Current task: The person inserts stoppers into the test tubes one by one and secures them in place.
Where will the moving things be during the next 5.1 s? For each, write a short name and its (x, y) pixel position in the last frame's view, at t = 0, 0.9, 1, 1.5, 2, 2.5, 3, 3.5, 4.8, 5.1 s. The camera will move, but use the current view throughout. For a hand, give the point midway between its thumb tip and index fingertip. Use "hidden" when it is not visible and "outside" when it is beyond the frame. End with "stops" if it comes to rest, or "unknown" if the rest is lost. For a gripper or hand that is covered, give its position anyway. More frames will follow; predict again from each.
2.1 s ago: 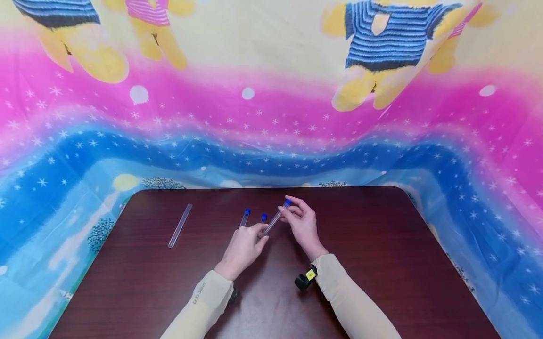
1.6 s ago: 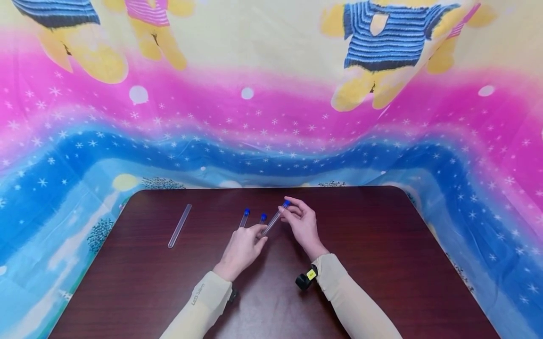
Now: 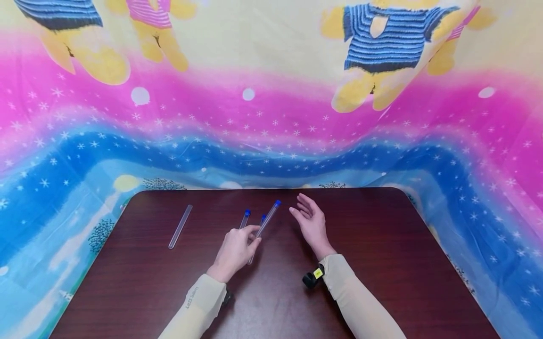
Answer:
clear test tube: (266, 222) (258, 220) (257, 220) (249, 218) (241, 217) (232, 220) (226, 224) (226, 228) stops
blue stopper: (277, 203) (269, 202) (267, 201) (259, 200) (251, 199) (241, 202) (233, 205) (233, 210) (230, 212) (229, 212)
left hand: (263, 234) (256, 233) (255, 233) (247, 232) (239, 230) (230, 232) (225, 236) stops
right hand: (299, 202) (305, 200) (306, 200) (309, 199) (309, 198) (307, 199) (306, 201) (306, 204) (304, 207) (304, 209)

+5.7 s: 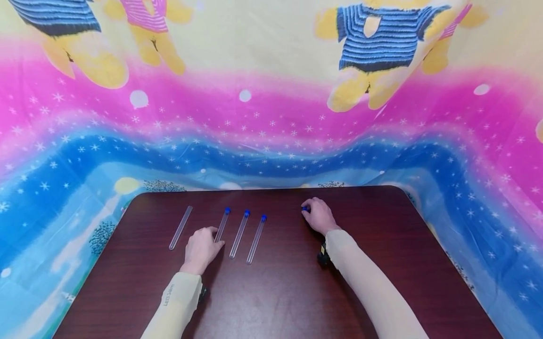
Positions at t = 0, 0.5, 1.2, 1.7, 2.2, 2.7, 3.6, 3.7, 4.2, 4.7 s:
clear test tube: (181, 227) (181, 227) (181, 227) (181, 227) (181, 227) (184, 224) (187, 222) (187, 222) (188, 219) (193, 215)
left hand: (222, 237) (221, 235) (209, 228) (198, 226) (189, 227) (184, 229) (184, 229) (184, 228) (187, 223) (192, 219)

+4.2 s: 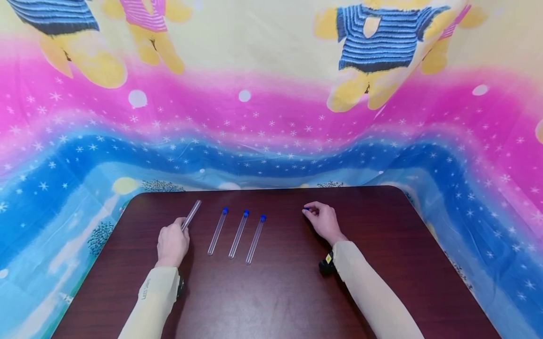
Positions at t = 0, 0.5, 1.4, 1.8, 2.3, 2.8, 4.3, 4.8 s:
clear test tube: (187, 220) (192, 216) (209, 212) (217, 214) (227, 216) (235, 215) (247, 218) (250, 218)
blue stopper: (305, 209) (304, 209) (305, 208) (304, 206) (301, 203) (300, 200) (294, 198) (293, 197)
left hand: (186, 223) (191, 219) (209, 217) (217, 219) (227, 221) (235, 221) (246, 223) (248, 224)
right hand: (307, 209) (306, 209) (306, 208) (305, 206) (302, 203) (300, 200) (295, 197) (293, 197)

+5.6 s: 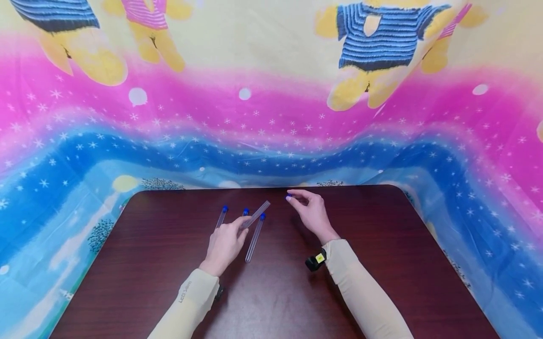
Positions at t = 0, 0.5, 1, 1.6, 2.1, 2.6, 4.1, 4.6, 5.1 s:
clear test tube: (254, 218) (256, 219) (260, 219) (262, 218) (262, 218) stops
blue stopper: (289, 196) (286, 196) (281, 199) (278, 202) (277, 200) stops
left hand: (251, 224) (255, 225) (257, 226) (259, 226) (260, 225) (262, 226) (264, 223) stops
right hand: (290, 195) (287, 195) (283, 199) (280, 202) (278, 202) stops

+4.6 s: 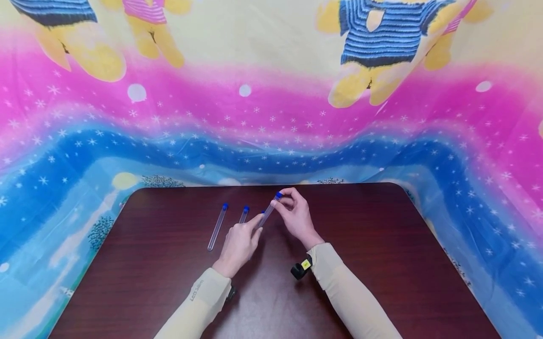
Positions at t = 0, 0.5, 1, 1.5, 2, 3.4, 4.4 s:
clear test tube: (266, 214) (265, 213) (266, 214) (263, 213) (245, 209) (204, 216) (207, 224)
blue stopper: (279, 195) (278, 194) (280, 195) (277, 196) (257, 189) (209, 196) (212, 206)
left hand: (265, 222) (265, 218) (267, 220) (262, 220) (245, 215) (205, 221) (208, 229)
right hand: (277, 199) (277, 196) (280, 198) (278, 195) (282, 196) (299, 189) (306, 180)

